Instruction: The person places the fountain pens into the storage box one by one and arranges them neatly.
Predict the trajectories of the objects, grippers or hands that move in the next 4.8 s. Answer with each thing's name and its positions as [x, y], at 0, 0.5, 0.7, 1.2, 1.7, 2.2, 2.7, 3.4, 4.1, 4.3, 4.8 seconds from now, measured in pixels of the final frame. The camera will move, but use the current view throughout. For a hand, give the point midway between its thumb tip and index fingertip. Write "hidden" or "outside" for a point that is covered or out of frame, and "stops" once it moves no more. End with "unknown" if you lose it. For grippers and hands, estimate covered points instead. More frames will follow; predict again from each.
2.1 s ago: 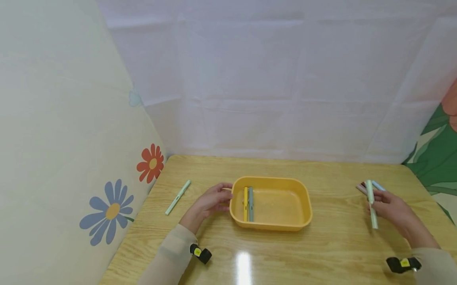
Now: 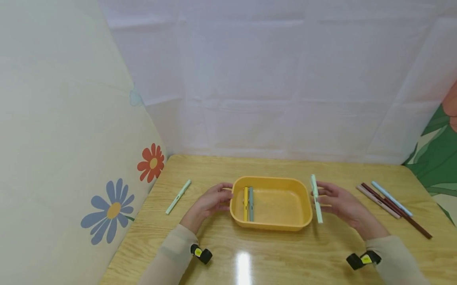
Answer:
mint green fountain pen: [316, 199] [309, 199] [307, 199] [301, 198] [296, 197] [291, 198] [284, 198] [274, 199] [266, 202] [265, 202] [261, 203]
right hand: [299, 189] [291, 188] [289, 188] [283, 188] [279, 187] [273, 188] [268, 189] [258, 191] [251, 195] [249, 196] [246, 198]

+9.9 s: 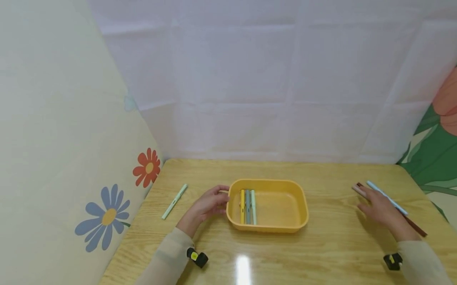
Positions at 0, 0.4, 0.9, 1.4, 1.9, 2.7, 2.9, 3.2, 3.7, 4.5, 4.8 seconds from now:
pale pink fountain pen: [359, 192] [359, 192] [363, 196] [362, 197] [360, 198] [351, 197] [345, 197] [336, 198] [320, 206] [314, 209] [309, 210]

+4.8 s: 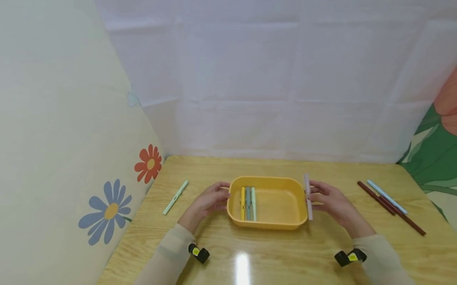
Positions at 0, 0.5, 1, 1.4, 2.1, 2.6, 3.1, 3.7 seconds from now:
pale pink fountain pen: [308, 197] [298, 195] [290, 195] [282, 196] [274, 198] [269, 199] [267, 202] [265, 203]
right hand: [292, 186] [281, 185] [273, 185] [265, 186] [258, 189] [253, 191] [251, 194] [249, 196]

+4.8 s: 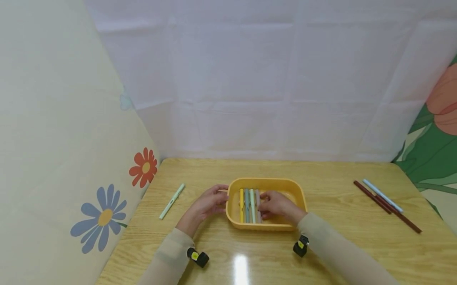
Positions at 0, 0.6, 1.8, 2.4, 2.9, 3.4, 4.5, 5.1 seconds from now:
dark red fountain pen: [372, 197] [372, 197] [372, 197] [372, 197] [372, 197] [372, 197] [364, 195] [363, 197]

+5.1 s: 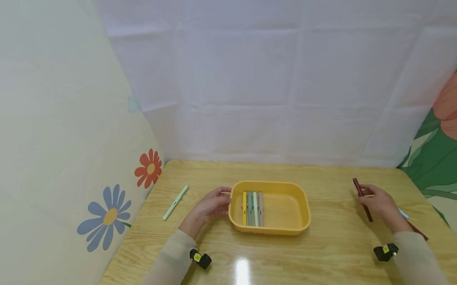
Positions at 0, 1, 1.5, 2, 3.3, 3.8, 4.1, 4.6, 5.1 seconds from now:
dark red fountain pen: [363, 200] [347, 198] [335, 200] [326, 201] [304, 201] [301, 201] [297, 202] [292, 203] [287, 203]
right hand: [342, 191] [327, 189] [317, 188] [309, 188] [287, 189] [281, 189] [277, 189] [272, 190] [268, 191]

